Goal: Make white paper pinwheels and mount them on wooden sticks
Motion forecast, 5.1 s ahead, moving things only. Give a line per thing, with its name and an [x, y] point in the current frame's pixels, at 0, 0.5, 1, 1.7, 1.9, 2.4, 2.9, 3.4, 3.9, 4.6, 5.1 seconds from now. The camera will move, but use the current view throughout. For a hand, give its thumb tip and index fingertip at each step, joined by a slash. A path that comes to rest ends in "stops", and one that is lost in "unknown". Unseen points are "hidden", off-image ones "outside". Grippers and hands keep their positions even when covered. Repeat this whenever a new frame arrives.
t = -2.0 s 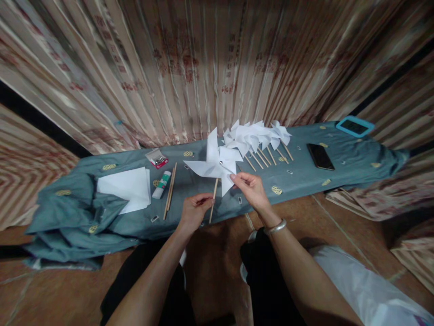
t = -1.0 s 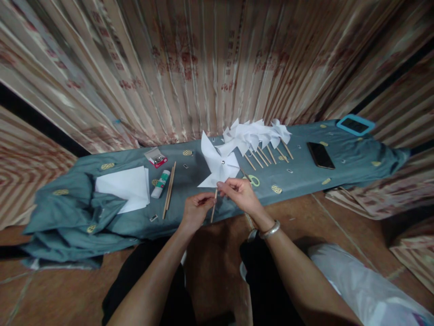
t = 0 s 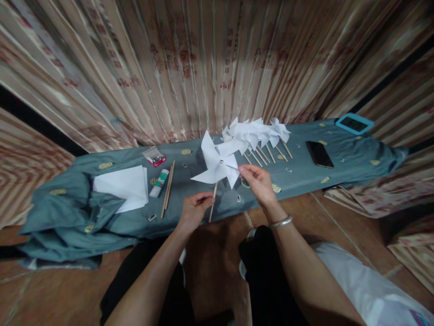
right hand: [238, 168]/[238, 169] [236, 170]/[236, 172] [232, 173]/[232, 174] [221, 178]/[221, 183] [219, 179]/[220, 185] [240, 170]/[238, 174] [237, 172]/[240, 171] [234, 174]/[237, 177] [229, 178]/[230, 184] [213, 185]/[217, 193] [208, 187]/[212, 196]

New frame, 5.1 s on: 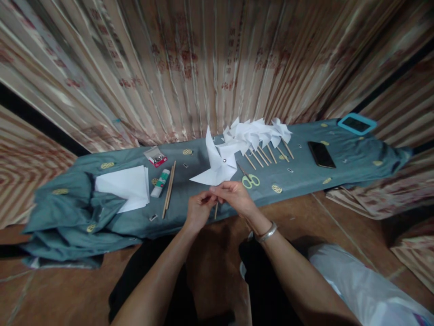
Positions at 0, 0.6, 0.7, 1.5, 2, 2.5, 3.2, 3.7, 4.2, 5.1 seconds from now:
white paper pinwheel on a wooden stick: [223, 166] [199, 154] [200, 154] [203, 155] [221, 135] [231, 138] stops
left hand: [222, 196]/[220, 199] [214, 187]/[210, 183] [214, 187]/[211, 184] [212, 194]/[209, 189] [211, 197]/[210, 191] [210, 198]/[209, 191] [208, 198]/[208, 192] [175, 196]/[177, 192] [155, 201]/[158, 197] [120, 209]/[107, 197]
right hand: [210, 188]/[213, 196] [211, 198]/[212, 201] [210, 199]/[213, 202] [210, 198]/[211, 202] [230, 170]/[231, 173] [240, 163]/[243, 165] [238, 162]/[244, 164] [167, 201]/[161, 202] [53, 303]/[57, 308] [132, 206]/[138, 206]

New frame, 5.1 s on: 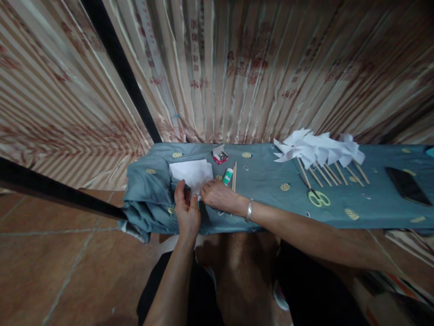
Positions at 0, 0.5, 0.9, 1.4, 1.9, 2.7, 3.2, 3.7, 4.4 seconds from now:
square sheet of white paper: [192, 176] [192, 175] [193, 175] [220, 158] [274, 195] [285, 190] [270, 189] stops
left hand: [194, 195]/[184, 181] [195, 195]/[188, 181] [193, 195]/[187, 181] [189, 194]/[183, 181] [256, 212]/[261, 195] [283, 207]/[284, 195] [279, 223]/[283, 204] [277, 224]/[277, 205] [276, 224]/[277, 205]
right hand: [205, 194]/[206, 195] [203, 194]/[205, 196] [205, 191]/[208, 193] [236, 168]/[233, 170] [288, 219]/[281, 215] [302, 197]/[296, 195] [281, 181]/[276, 181] [276, 180]/[272, 180] [277, 192]/[282, 177]

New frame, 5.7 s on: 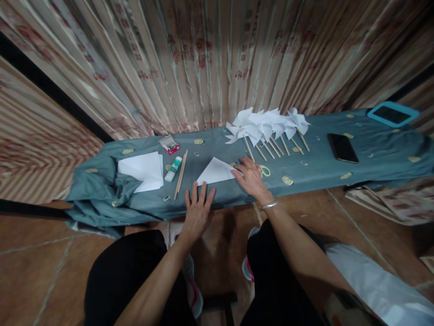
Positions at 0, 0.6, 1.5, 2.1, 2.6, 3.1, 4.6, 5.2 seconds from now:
square sheet of white paper: [217, 171] [220, 165] [224, 183] [222, 182] [218, 181] [217, 182] [218, 185] [221, 177]
left hand: [210, 211]/[214, 189] [214, 202]/[209, 182] [212, 194]/[218, 192] [208, 190]/[209, 190] [224, 202]/[230, 188] [226, 207]/[226, 189] [195, 212]/[204, 196] [208, 207]/[212, 188]
right hand: [234, 170]/[233, 168] [238, 164]/[238, 165] [245, 192]/[231, 183] [234, 185]/[243, 192] [232, 181]/[234, 181] [231, 180]/[233, 178] [244, 184]/[239, 175] [234, 188]/[224, 180]

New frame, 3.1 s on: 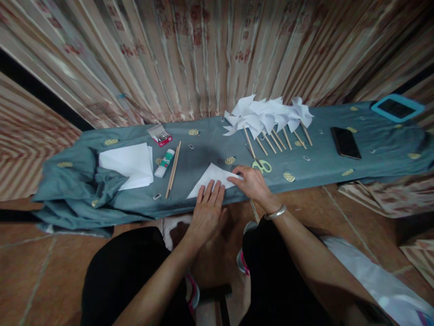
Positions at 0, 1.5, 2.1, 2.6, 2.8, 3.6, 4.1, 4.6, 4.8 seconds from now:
square sheet of white paper: [214, 178] [215, 182] [218, 173] [217, 175] [217, 173] [217, 170] [219, 177] stops
left hand: [223, 206]/[224, 187] [190, 212]/[199, 194] [204, 207]/[209, 186] [190, 215]/[196, 195] [192, 215]/[195, 194] [208, 187]/[210, 169] [207, 186]/[207, 178] [207, 187]/[206, 173] [207, 186]/[205, 170]
right hand: [229, 177]/[231, 175] [243, 181]/[237, 171] [232, 185]/[221, 176] [231, 182]/[224, 173] [228, 172]/[233, 158] [234, 175]/[231, 173] [238, 184]/[236, 184] [257, 168]/[250, 164] [258, 165]/[255, 159]

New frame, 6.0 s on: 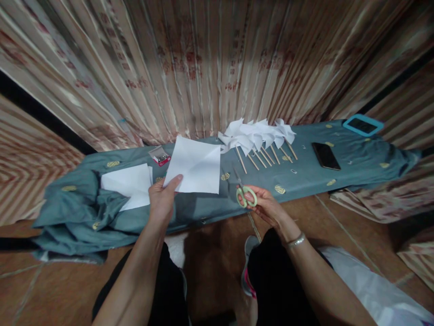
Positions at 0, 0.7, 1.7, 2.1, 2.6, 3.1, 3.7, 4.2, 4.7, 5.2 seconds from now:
square sheet of white paper: [195, 166] [184, 160] [193, 163] [194, 164] [198, 166] [198, 167] [203, 169] [203, 169] [206, 170] [207, 170]
scissors with light green handles: [243, 192] [227, 206] [229, 205] stops
left hand: [183, 175]/[180, 172] [175, 170]/[170, 169] [183, 173]/[179, 170] [182, 174]/[179, 171] [187, 175]/[184, 173] [187, 175]/[183, 173] [191, 177]/[187, 174] [191, 177]/[188, 174] [194, 178]/[191, 176] [195, 179]/[192, 177]
right hand: [244, 196]/[239, 191] [229, 214]/[217, 204] [229, 212]/[220, 203] [226, 212]/[220, 204] [226, 210]/[220, 203] [226, 211]/[220, 203] stops

